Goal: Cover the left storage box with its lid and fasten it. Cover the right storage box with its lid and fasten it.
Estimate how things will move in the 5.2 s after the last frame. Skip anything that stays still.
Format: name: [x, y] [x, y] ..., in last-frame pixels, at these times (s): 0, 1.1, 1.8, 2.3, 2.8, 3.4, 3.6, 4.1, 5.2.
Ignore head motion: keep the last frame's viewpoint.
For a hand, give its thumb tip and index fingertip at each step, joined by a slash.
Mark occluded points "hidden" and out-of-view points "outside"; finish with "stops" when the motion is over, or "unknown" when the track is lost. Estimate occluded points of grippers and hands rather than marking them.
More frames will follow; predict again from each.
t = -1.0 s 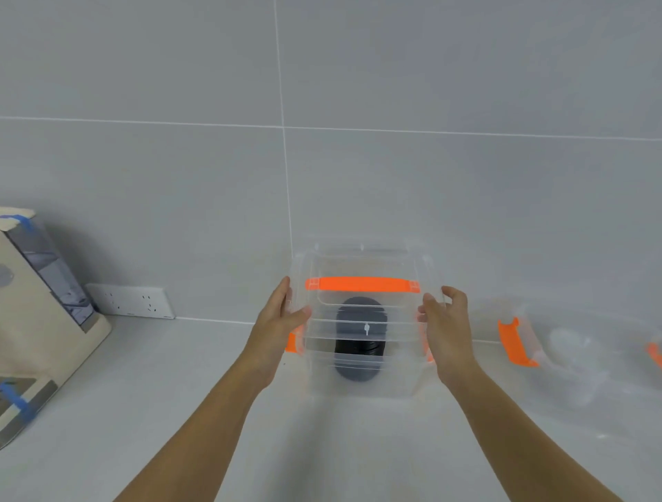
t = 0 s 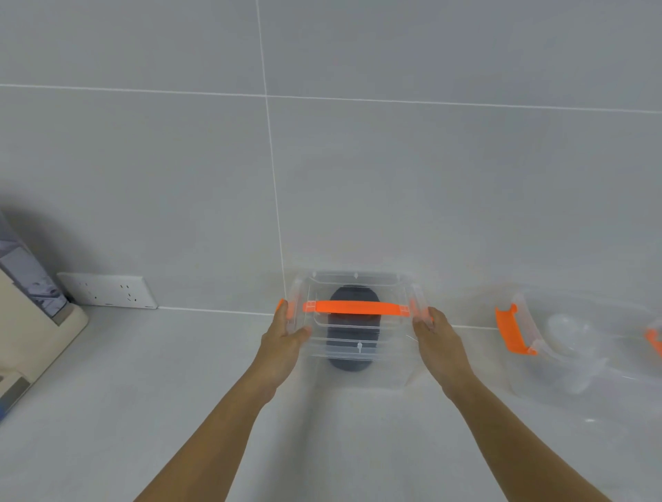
left hand: [308, 322]/[288, 293] [294, 318]/[289, 313] [294, 317]/[291, 323] [299, 297]/[278, 305] [444, 347]/[420, 313] outside/[570, 443] outside/[558, 486] outside/[534, 496] [591, 421]/[617, 429]
right hand: [418, 313]/[414, 317] [420, 318]/[425, 330] [422, 319]/[428, 331] [434, 311]/[451, 306] [573, 380]/[622, 323] outside outside outside outside

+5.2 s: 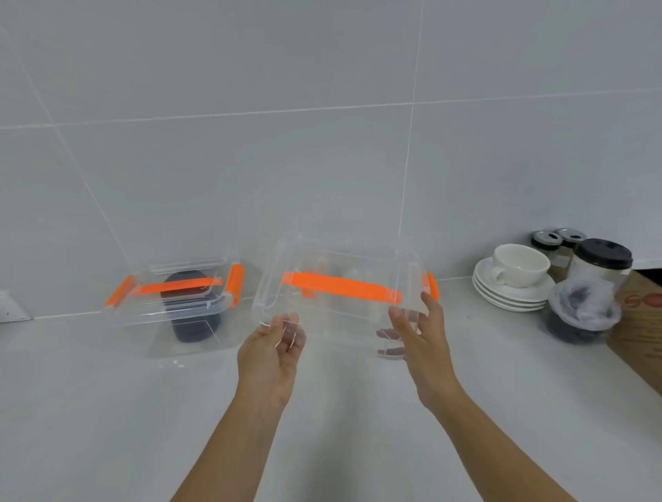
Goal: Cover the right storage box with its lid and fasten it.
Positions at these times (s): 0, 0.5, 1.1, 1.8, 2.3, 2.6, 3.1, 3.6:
clear lid with orange handle: [341, 289] [359, 264] [374, 252] [372, 271] [366, 279] stops
left hand: [285, 319]/[288, 318] [300, 272]/[284, 259] [318, 258]/[311, 242] [322, 276]/[321, 264] [320, 284]/[310, 285] [316, 280]/[293, 285] [321, 283]/[310, 285] [318, 283]/[313, 288]
right hand: [389, 305]/[417, 283] [410, 268]/[425, 255] [425, 256]/[421, 255] [419, 266]/[417, 281] [415, 269]/[414, 280] [411, 271]/[416, 278] [412, 271]/[420, 283] [414, 273]/[422, 286]

